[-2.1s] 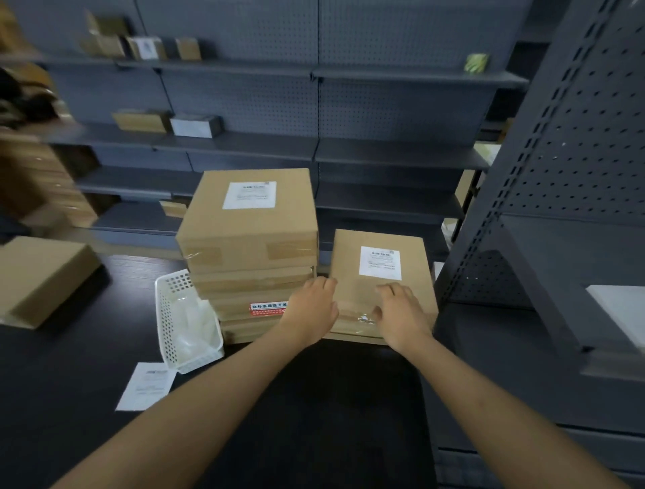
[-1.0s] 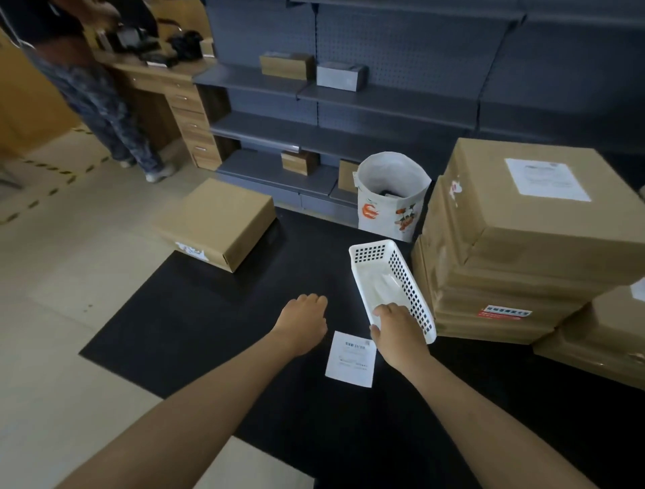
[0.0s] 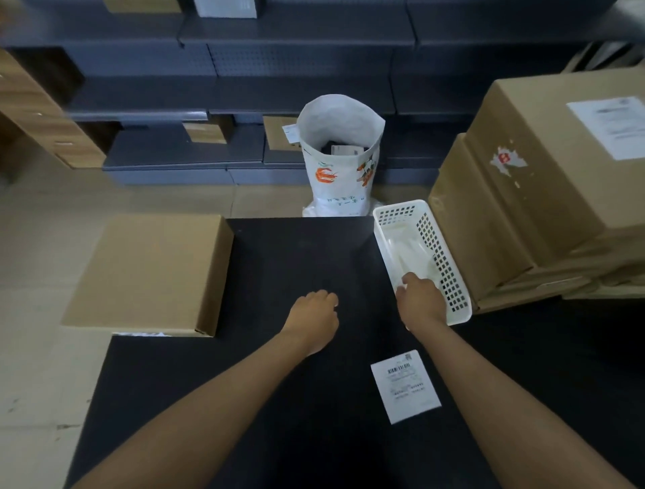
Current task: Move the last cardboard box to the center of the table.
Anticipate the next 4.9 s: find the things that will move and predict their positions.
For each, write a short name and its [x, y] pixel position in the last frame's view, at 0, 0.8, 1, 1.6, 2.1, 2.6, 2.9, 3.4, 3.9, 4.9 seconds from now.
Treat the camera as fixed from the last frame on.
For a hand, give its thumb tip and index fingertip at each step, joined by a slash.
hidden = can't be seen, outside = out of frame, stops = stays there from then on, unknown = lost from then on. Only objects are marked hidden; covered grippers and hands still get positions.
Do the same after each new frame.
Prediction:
flat cardboard box with torn sticker: [151, 274] [151, 274] [151, 274] [151, 274] [167, 272] [179, 265] [223, 266] [311, 333] [314, 396] [314, 400]
left hand: [334, 304]/[336, 295] [326, 273]/[323, 266] [296, 272]/[294, 266] [137, 287]/[142, 272] [97, 277]/[85, 282] [107, 269]/[104, 281] [156, 268]/[152, 277] [249, 349]/[236, 355] [254, 423]/[239, 428] [325, 390]/[318, 351]
right hand: [406, 284]/[408, 280] [385, 261]/[397, 252] [353, 267]/[359, 248] [204, 287]/[223, 270] [191, 275]/[224, 278] [209, 271]/[239, 276] [261, 273]/[288, 278] [368, 341]/[389, 334] [367, 406]/[385, 393] [413, 402]/[421, 393]

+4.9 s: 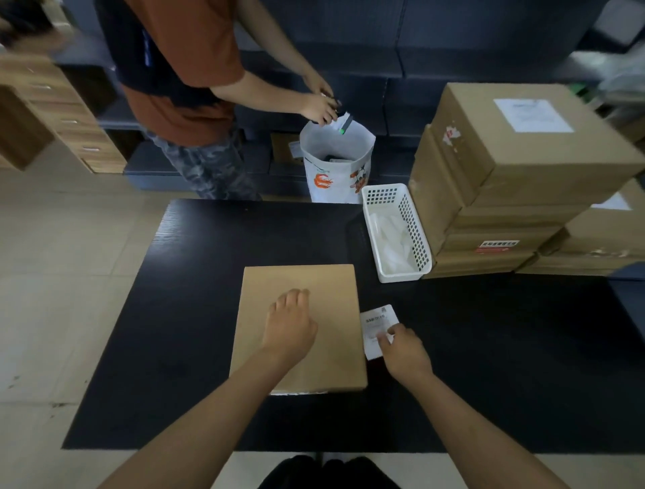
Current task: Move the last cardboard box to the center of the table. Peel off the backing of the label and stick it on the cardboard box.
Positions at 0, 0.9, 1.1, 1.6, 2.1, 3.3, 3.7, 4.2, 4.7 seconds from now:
white shipping label: [380, 330] [382, 326] [390, 316] [341, 254] [282, 259] [290, 266] [289, 266] [287, 267] [307, 271]
left hand: [309, 311]/[305, 284] [380, 299]/[378, 283] [388, 287]/[386, 273] [334, 253]/[338, 255] [267, 258]/[273, 258] [281, 263]/[283, 264] [279, 264]/[282, 264] [275, 269]/[283, 266] [280, 276]/[283, 273]
right hand: [380, 331]/[389, 330] [412, 334]/[406, 334] [411, 314]/[407, 310] [340, 249]/[331, 255] [273, 260]/[261, 263] [289, 266]/[279, 270] [286, 268]/[278, 272] [289, 272]/[276, 275] [287, 271]/[279, 278]

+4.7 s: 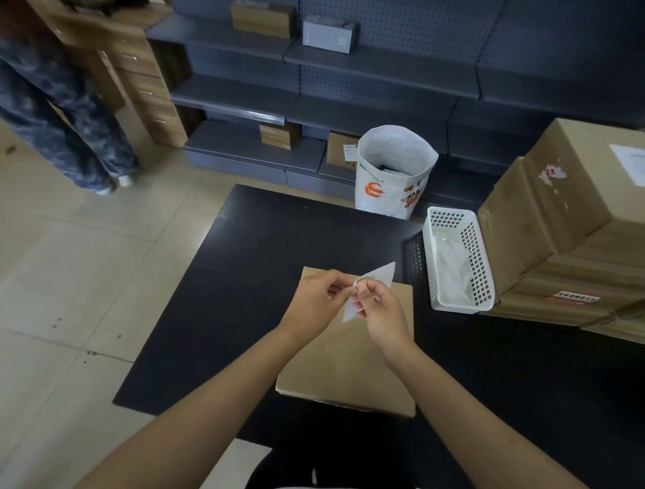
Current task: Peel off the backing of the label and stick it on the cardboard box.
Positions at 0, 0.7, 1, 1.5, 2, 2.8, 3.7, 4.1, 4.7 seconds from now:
white shipping label: [371, 285] [371, 294] [372, 296] [359, 300] [360, 295] [397, 292] [429, 249] [440, 258] [449, 270]
white label backing sheet: hidden hidden hidden hidden [377, 294] [409, 289] [480, 255] [466, 251] [493, 248]
left hand: [352, 288]/[354, 285] [352, 301]/[349, 303] [351, 305]/[348, 308] [344, 303]/[345, 309] [336, 287]/[343, 289] [386, 273]/[391, 276] [407, 248]/[413, 248] [417, 257]/[423, 258] [437, 260]/[444, 265]
right hand: [358, 283]/[349, 288] [355, 300]/[350, 302] [351, 306]/[348, 309] [351, 303]/[349, 308] [394, 305]/[388, 301] [412, 280]/[399, 284] [472, 273]/[478, 253] [450, 253]/[459, 236] [454, 241]/[447, 265]

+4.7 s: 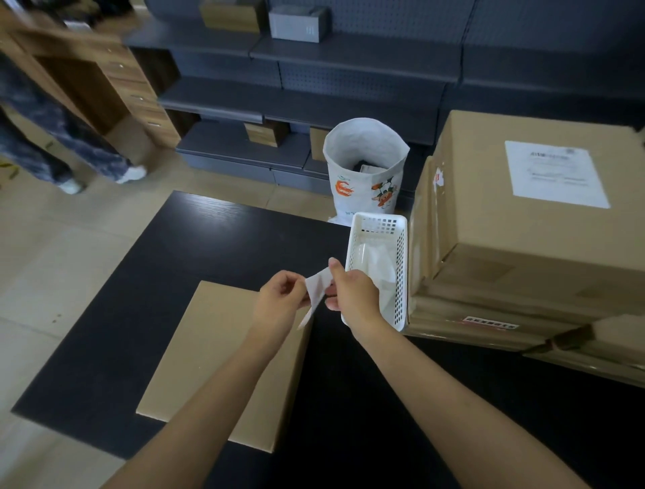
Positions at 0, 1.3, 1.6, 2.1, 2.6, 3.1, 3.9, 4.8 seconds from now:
white shipping label: [316, 292] [227, 347] [232, 346] [234, 347] stops
left hand: [302, 282]/[308, 287] [201, 335]/[197, 341] [206, 334]/[202, 339] [212, 336]/[206, 341] [217, 351]/[230, 330] [219, 353]/[230, 327] [208, 341]/[205, 316] [212, 373]/[223, 343]
right hand: [332, 259]/[327, 285] [250, 345]/[251, 349] [251, 343]/[255, 349] [254, 342]/[257, 347] [236, 347]/[252, 320] [235, 352]/[263, 327] [233, 351]/[275, 326] [220, 383]/[241, 348]

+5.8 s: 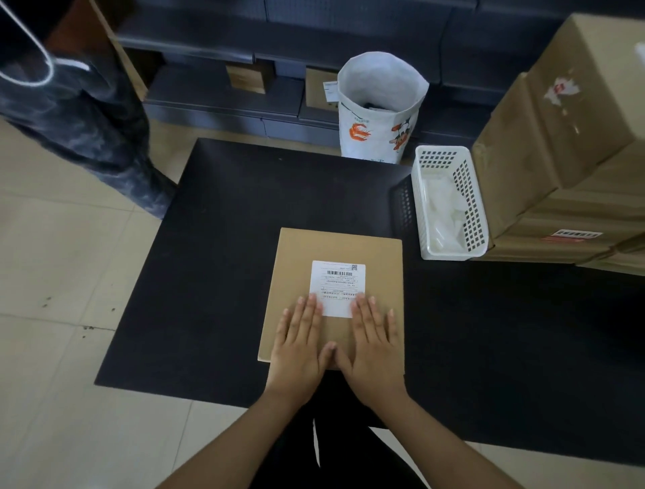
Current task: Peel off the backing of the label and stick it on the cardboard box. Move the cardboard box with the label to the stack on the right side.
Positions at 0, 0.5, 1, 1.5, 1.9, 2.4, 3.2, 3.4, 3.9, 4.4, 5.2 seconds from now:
flat cardboard box with torn sticker: [336, 298] [336, 298] [337, 300] [338, 300] [331, 288] [339, 241] [555, 432] outside outside outside outside
white shipping label: [338, 289] [338, 289] [337, 289] [338, 291] [332, 276] [342, 220] [584, 424] outside outside outside outside
left hand: [328, 332]/[313, 307] [318, 326]/[299, 305] [291, 298]/[270, 288] [291, 299]/[271, 292] [282, 286]/[266, 282] [283, 227]/[265, 232] [533, 390]/[492, 364] outside/[625, 479] outside outside outside
right hand: [334, 340]/[357, 304] [335, 334]/[374, 304] [383, 311]/[410, 306] [382, 310]/[406, 312] [380, 292]/[401, 293] [399, 240]/[417, 252] outside outside outside outside outside

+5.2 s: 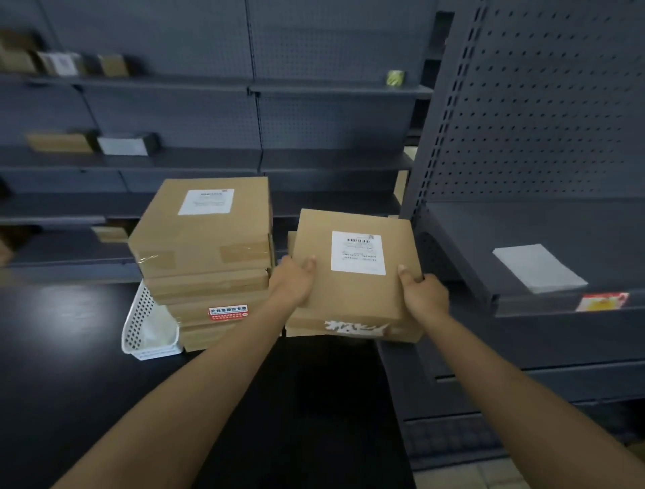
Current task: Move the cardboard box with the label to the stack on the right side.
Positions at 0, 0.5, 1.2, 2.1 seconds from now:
flat cardboard box with torn sticker: [355, 270] [342, 232] [334, 244] [335, 242]
white shipping label: [358, 253] [344, 216] [333, 229] [335, 228]
left hand: [312, 253]/[294, 263] [302, 220]/[288, 225] [296, 233]/[279, 238] [300, 230]/[279, 227]
right hand: [402, 265]/[416, 280] [380, 222]/[390, 239] [368, 234]/[385, 246] [371, 232]/[383, 246]

